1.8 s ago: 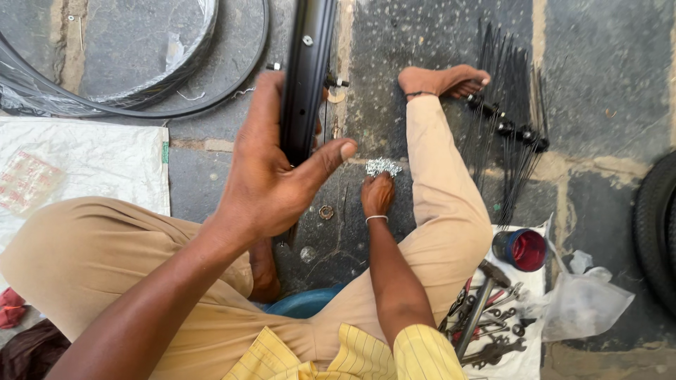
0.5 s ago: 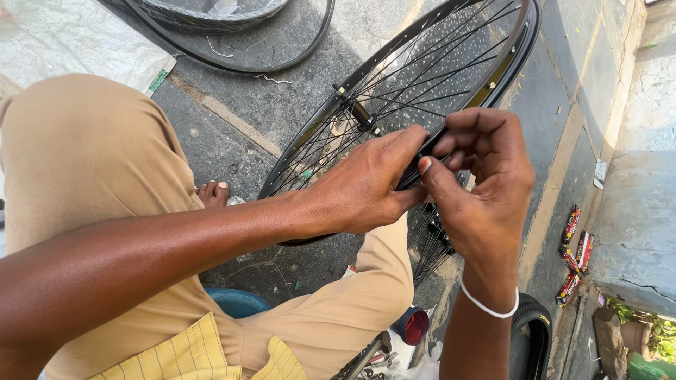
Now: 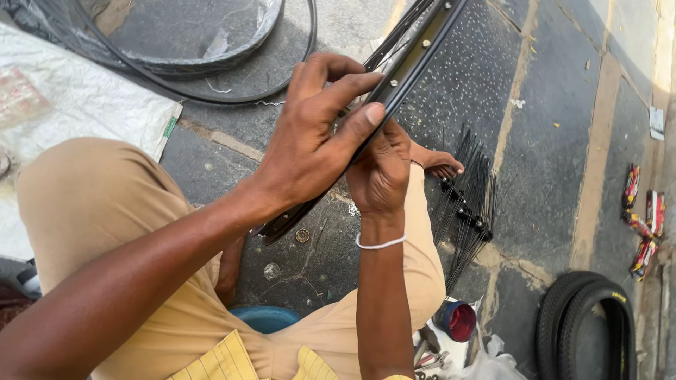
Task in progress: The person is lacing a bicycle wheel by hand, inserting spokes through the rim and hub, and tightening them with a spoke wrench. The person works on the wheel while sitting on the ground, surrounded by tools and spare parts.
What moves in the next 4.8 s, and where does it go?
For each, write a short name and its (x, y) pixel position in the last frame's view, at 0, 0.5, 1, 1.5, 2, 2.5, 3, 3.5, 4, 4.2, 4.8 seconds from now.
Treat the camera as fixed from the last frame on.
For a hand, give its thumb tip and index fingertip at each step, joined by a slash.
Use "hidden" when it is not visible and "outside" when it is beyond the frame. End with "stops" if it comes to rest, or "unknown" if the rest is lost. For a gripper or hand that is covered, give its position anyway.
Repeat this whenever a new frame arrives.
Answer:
black spoked bicycle wheel: (359, 111) (369, 106) (336, 121) (360, 121) (343, 118) (337, 114) (337, 113) (333, 109) (326, 106) stops
round metal spoke wrench: (303, 235) (303, 235) (303, 235) (316, 215) (348, 161) (336, 150) (314, 139) (284, 132) (285, 125) (278, 127) (279, 126)
left hand: (377, 114)/(379, 80) (375, 115)/(381, 80) (348, 86)/(341, 93) (323, 69)/(326, 64) (240, 102)/(244, 73) (232, 97)/(235, 68) (232, 101)/(238, 80) (223, 94)/(220, 72) (210, 81)/(210, 84) (211, 84)/(211, 100) (207, 80)/(201, 102)
right hand: (378, 130)/(364, 107) (372, 134)/(365, 103) (340, 168)/(338, 164) (299, 218)/(300, 221) (281, 156)/(311, 145) (254, 139)/(295, 124) (241, 146)/(259, 97) (216, 130)/(236, 76) (220, 122)/(237, 80) (216, 126)/(232, 77) (232, 127)/(234, 102)

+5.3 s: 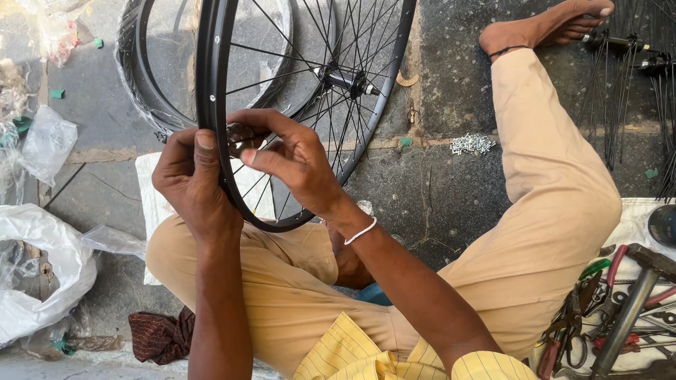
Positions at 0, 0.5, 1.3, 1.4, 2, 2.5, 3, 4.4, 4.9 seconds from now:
black spoked bicycle wheel: (315, 79) (317, 80) (317, 74) (319, 66) (327, 71) (305, 62) (307, 57) (290, 74) (289, 44)
round metal spoke wrench: (240, 138) (238, 141) (273, 111) (307, 62) (405, 194) stops
small silver spoke nipple: hidden hidden hidden hidden hidden outside (337, 13) (313, 5) (244, 26)
left hand: (202, 136)/(217, 143) (209, 138)/(224, 136) (230, 103)/(248, 108) (255, 80)/(265, 90) (347, 85)/(315, 57) (357, 86)/(316, 42) (381, 90)/(350, 95) (320, 55)/(309, 31) (218, 64)/(235, 39)
right hand: (246, 156)/(232, 125) (244, 159)/(253, 143) (268, 114)/(280, 103) (310, 74)/(324, 73) (421, 181)/(431, 177) (474, 153)/(479, 155) (451, 111)/(461, 99) (391, 34)/(384, 25) (264, 93)/(250, 70)

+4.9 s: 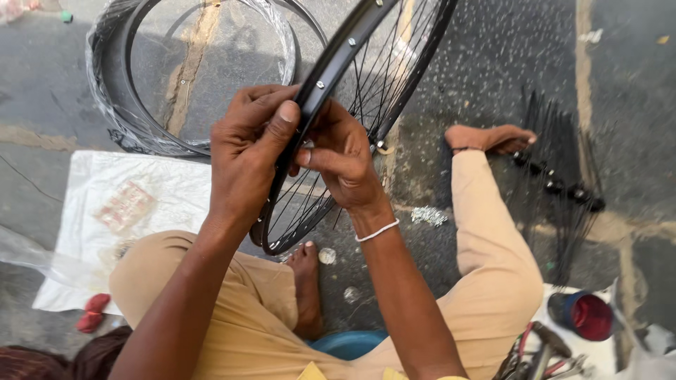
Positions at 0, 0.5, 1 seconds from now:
black spoked bicycle wheel: (354, 111) (370, 126) (373, 127)
small silver spoke nipple: (320, 84) (316, 73) (311, 73)
left hand: (289, 108)/(302, 90) (287, 102)/(294, 85) (283, 103)/(288, 85)
right hand: (309, 140)/(297, 115) (309, 120)/(284, 119) (297, 123)/(278, 120)

